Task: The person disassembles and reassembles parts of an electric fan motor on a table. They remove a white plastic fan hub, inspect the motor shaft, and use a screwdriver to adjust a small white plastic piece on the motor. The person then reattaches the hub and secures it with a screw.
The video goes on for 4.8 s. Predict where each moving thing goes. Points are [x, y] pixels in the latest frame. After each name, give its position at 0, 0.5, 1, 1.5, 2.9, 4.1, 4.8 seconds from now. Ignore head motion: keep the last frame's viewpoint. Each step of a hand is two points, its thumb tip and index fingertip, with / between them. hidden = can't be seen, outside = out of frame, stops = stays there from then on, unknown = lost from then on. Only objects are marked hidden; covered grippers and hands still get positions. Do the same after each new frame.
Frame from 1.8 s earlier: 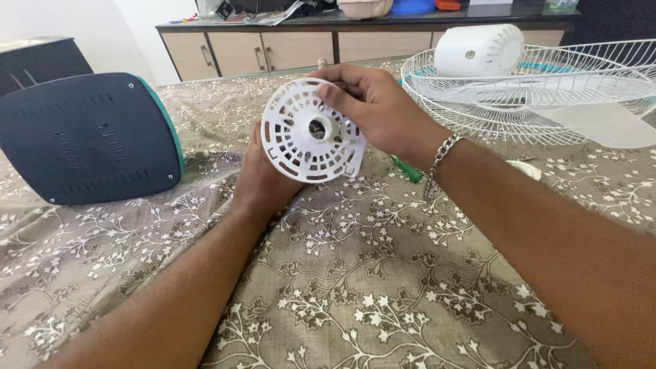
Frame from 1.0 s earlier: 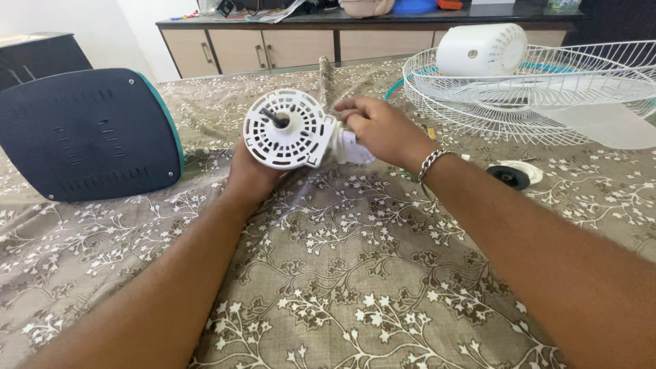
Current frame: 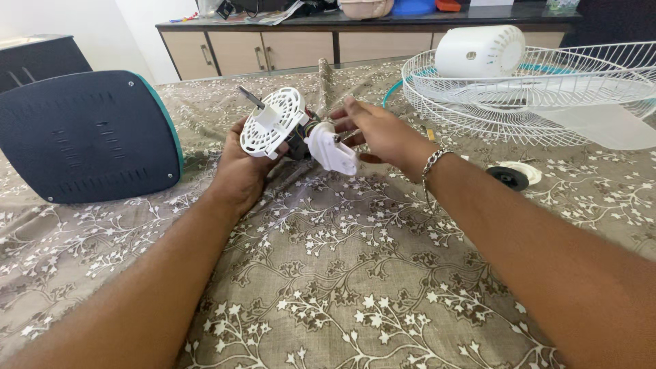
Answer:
white round slotted plastic motor cover: [273, 122] [288, 115] [272, 109] [272, 104] [320, 123] [299, 144] [284, 130]
fan motor with metal shaft: [296, 136] [308, 132] [297, 121] [295, 123] [321, 122] hidden [278, 125]
left hand: [281, 149]/[253, 115] [283, 147]/[271, 119] [281, 146]/[275, 114] [277, 116]/[278, 110] [300, 169]/[330, 74] [296, 155]/[293, 142] [268, 123]/[272, 114]
right hand: [347, 104]/[333, 125] [328, 133]/[322, 110] [323, 128]/[314, 115] [316, 131]/[312, 118] [329, 156]/[300, 149] [327, 136]/[300, 151] [315, 176]/[343, 100]

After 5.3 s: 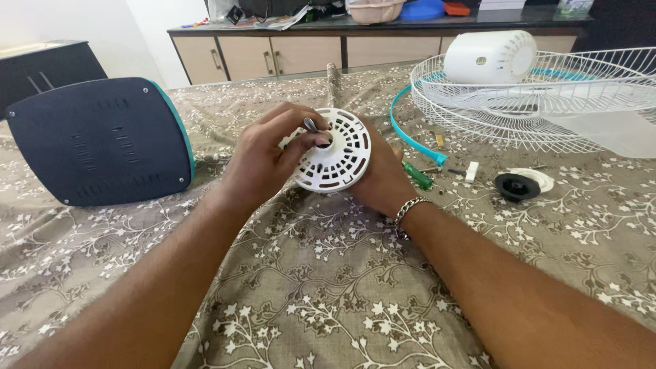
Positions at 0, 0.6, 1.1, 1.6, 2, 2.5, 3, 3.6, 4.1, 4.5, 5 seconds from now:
white round slotted plastic motor cover: [331, 150] [330, 150] [323, 144] [321, 148] [321, 146] [329, 146] [329, 135] [332, 135] [327, 121] [327, 133] [328, 132]
fan motor with metal shaft: [324, 140] [321, 145] [317, 142] [316, 146] [316, 144] [326, 143] [324, 135] [328, 131] [319, 124] stops
left hand: [313, 139]/[322, 125] [333, 162]/[313, 137] [325, 163]/[305, 135] [324, 169]/[305, 143] [324, 164]/[305, 138] [331, 166]/[314, 140] [330, 153]/[318, 129] [333, 143]/[322, 129] [316, 112]/[305, 114] [322, 124]/[309, 121] [331, 137]/[317, 128]
right hand: [323, 178]/[340, 121] [320, 177]/[339, 123] [316, 193]/[336, 117] [321, 195]/[333, 129] [322, 189]/[341, 121] [321, 183]/[348, 122] [322, 181]/[343, 123] [333, 169]/[338, 143] [322, 172]/[348, 109] [327, 168]/[341, 117] [330, 169]/[347, 111]

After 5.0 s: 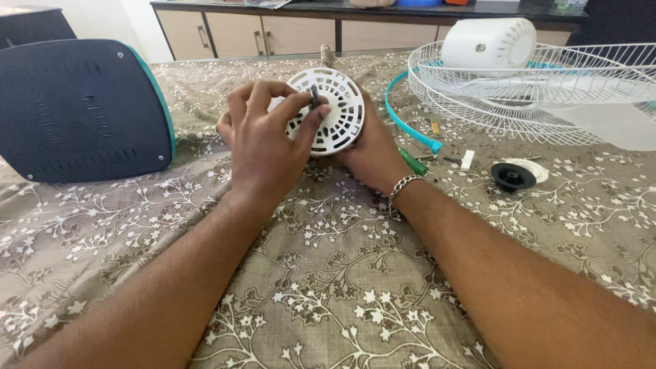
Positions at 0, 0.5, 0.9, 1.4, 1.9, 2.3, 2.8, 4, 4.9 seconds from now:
white round slotted plastic motor cover: [323, 111] [323, 114] [319, 113] [323, 113] [312, 115] [310, 118] stops
fan motor with metal shaft: [319, 105] [315, 107] [312, 105] [317, 104] [304, 109] [306, 112] stops
left hand: [326, 116]/[311, 106] [317, 114]/[308, 108] [313, 111]/[308, 101] [313, 108]/[312, 100] [300, 114]/[302, 107] [304, 120]/[303, 108] [310, 121]/[300, 111] stops
right hand: [323, 151]/[344, 90] [320, 154]/[339, 99] [314, 158]/[337, 99] [310, 143]/[334, 103] [302, 178]/[344, 77] [294, 177]/[341, 70] [298, 172]/[343, 80] [301, 176]/[336, 77] [302, 178]/[338, 82]

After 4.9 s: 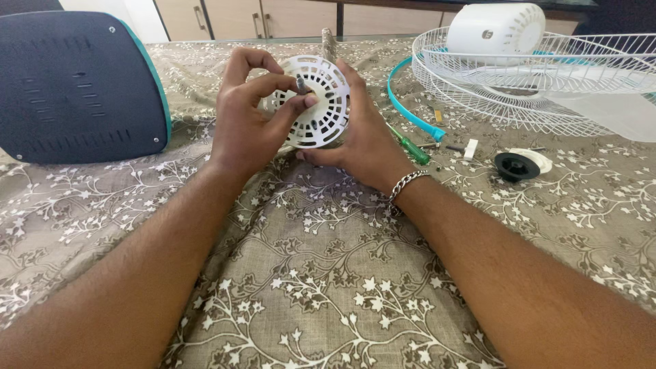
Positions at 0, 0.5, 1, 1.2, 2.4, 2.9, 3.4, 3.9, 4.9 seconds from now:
right hand: [302, 161]/[341, 61] [297, 165]/[344, 57] [297, 166]/[343, 61] [291, 165]/[348, 49] [298, 164]/[341, 61] [295, 162]/[343, 54] [298, 162]/[341, 61] [298, 160]/[340, 61] [332, 113]/[365, 48]

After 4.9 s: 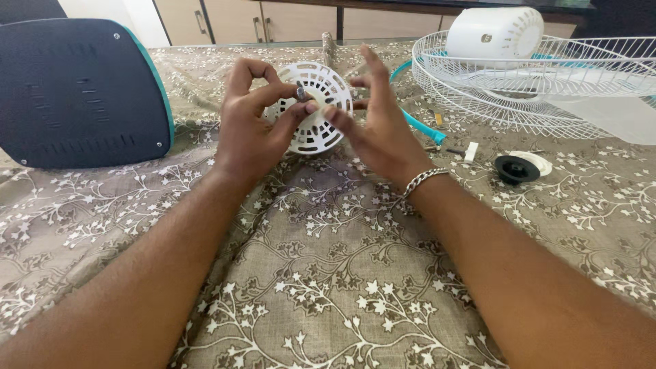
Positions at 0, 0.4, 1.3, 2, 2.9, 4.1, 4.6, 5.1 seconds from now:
tiny dark screw: [438, 172] [438, 172] [427, 163] [404, 122] [343, 97] [378, 63] [418, 126] [419, 117]
right hand: [333, 117]/[365, 53] [426, 137]/[429, 132] [428, 164]/[440, 161] [406, 125]/[406, 120] [353, 96]/[350, 93] [387, 65]/[383, 60] [428, 129]/[419, 129] [425, 115]/[418, 115]

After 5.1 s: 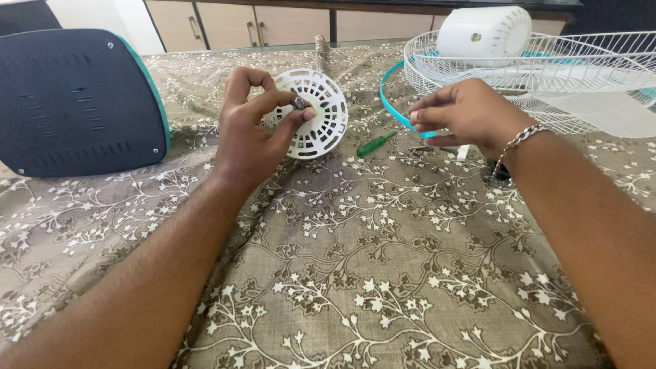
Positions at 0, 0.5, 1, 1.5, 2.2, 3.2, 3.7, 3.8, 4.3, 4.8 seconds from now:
white round slotted plastic motor cover: [306, 114] [308, 114] [305, 115] [318, 123] [322, 130] [319, 150] [385, 75] [390, 82] [363, 111] [365, 128]
fan motor with metal shaft: [301, 107] [302, 105] [298, 107] [316, 127] [320, 139] [316, 145] [312, 136] [314, 132] [303, 117] [258, 80]
long metal screw: [420, 149] [420, 149] [415, 154] [400, 139] [378, 117] hidden hidden hidden hidden hidden
left hand: [307, 115]/[301, 107] [308, 116]/[300, 104] [306, 115]/[298, 103] [318, 143]/[318, 128] [321, 158]/[323, 133] [311, 155]/[283, 81] [300, 180]/[322, 129] [311, 181]/[325, 154] [308, 137]/[314, 131] [229, 69]/[225, 58]
right hand: [418, 115]/[411, 115] [427, 150]/[421, 142] [417, 161]/[410, 158] [416, 151]/[419, 152] [363, 125]/[361, 129] [351, 136]/[355, 160] [418, 73]/[413, 100] [419, 80]/[413, 109] [391, 124]/[400, 136] [375, 126]/[378, 119]

